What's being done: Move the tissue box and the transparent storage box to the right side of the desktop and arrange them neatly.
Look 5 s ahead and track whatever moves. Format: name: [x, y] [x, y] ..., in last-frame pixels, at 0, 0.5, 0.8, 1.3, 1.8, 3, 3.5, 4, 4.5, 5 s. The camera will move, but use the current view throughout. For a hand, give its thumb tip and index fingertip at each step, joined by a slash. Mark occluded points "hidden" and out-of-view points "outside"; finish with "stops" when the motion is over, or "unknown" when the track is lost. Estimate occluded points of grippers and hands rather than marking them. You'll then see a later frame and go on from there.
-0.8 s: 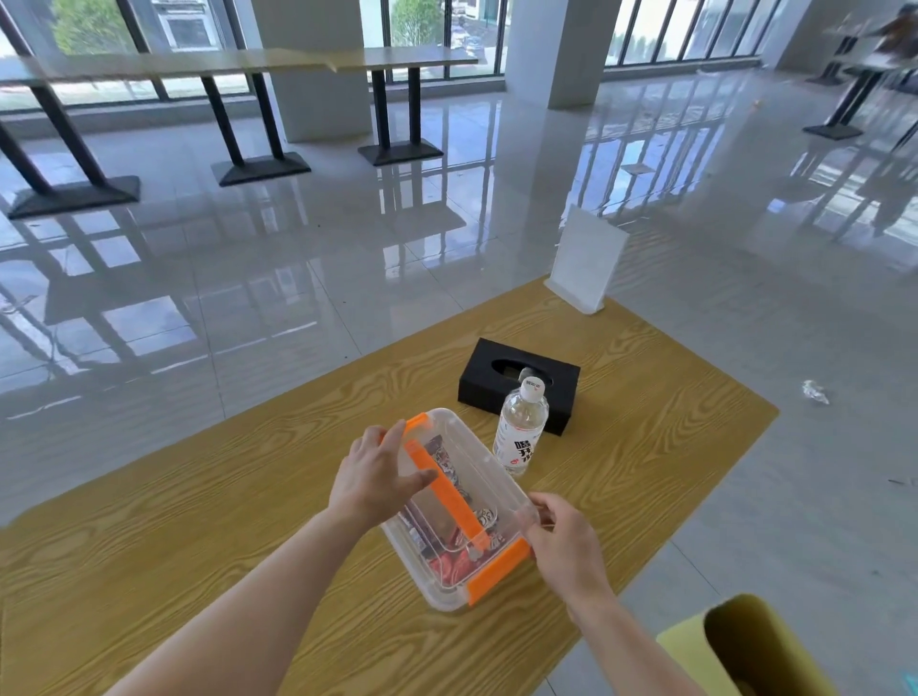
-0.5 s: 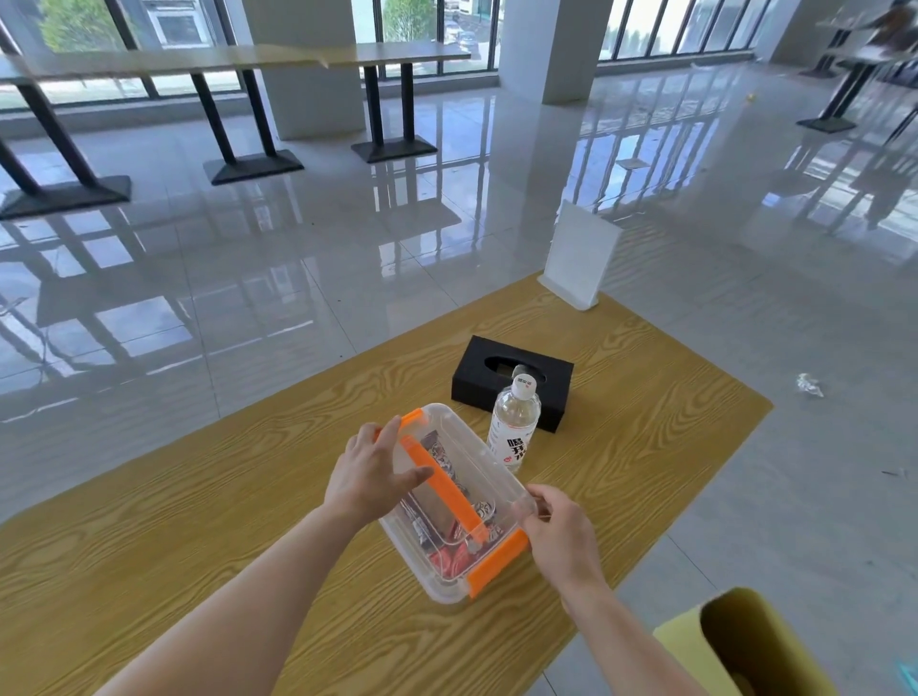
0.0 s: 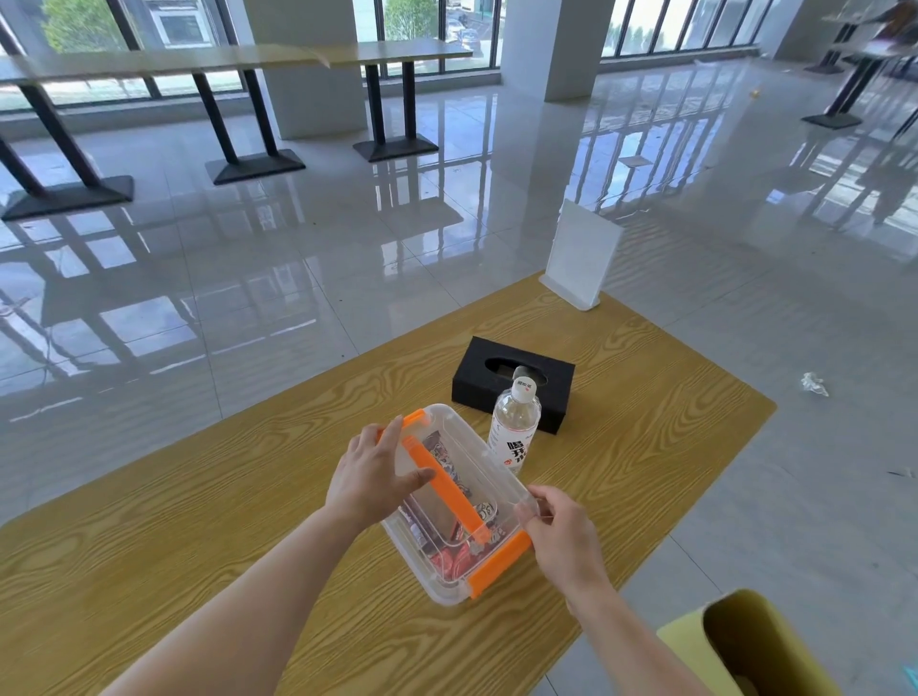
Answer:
black tissue box: [514, 377] [514, 377] [514, 377] [514, 377] [514, 377] [519, 378] [512, 385] [543, 368] [539, 345] [545, 339]
transparent storage box with orange handle: [453, 502] [454, 501] [454, 500] [388, 483] stops
left hand: [435, 465]/[396, 410] [437, 464]/[402, 413] [439, 464]/[405, 410] [434, 446]/[406, 389] [483, 402]/[454, 343] [504, 344]/[478, 324] [505, 375]/[475, 345] [525, 373]/[516, 340] [531, 351]/[511, 320] [533, 330]/[496, 313]
right hand: [521, 501]/[529, 482] [521, 500]/[527, 484] [522, 497]/[529, 482] [544, 460]/[551, 433] [588, 408]/[587, 377] [560, 388]/[556, 350] [549, 400]/[553, 346] [589, 373]/[579, 323] [589, 342]/[571, 300] [596, 339]/[586, 298]

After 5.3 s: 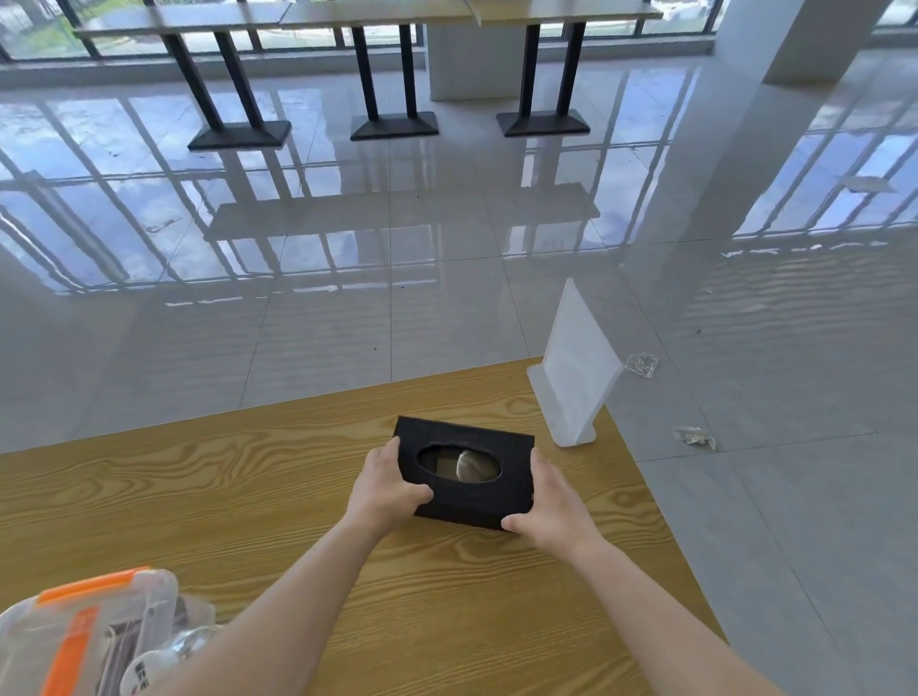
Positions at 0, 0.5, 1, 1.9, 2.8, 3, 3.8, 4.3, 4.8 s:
black tissue box: [463, 472] [462, 455] [459, 442] [465, 429] [468, 427] [469, 428] [470, 424] stops
left hand: [428, 490]/[394, 437] [435, 488]/[410, 443] [433, 480]/[411, 437] [435, 467]/[419, 425] [437, 463]/[417, 424] [438, 463]/[411, 424] [435, 459]/[420, 430] [439, 458]/[420, 427] [440, 451]/[417, 420]
right hand: [498, 520]/[533, 444] [511, 494]/[513, 441] [507, 469]/[508, 421] [524, 430]/[520, 407] [544, 425]/[531, 425] [550, 428]/[532, 427] [568, 452]/[550, 444] [537, 437]/[538, 439] [551, 430]/[536, 433]

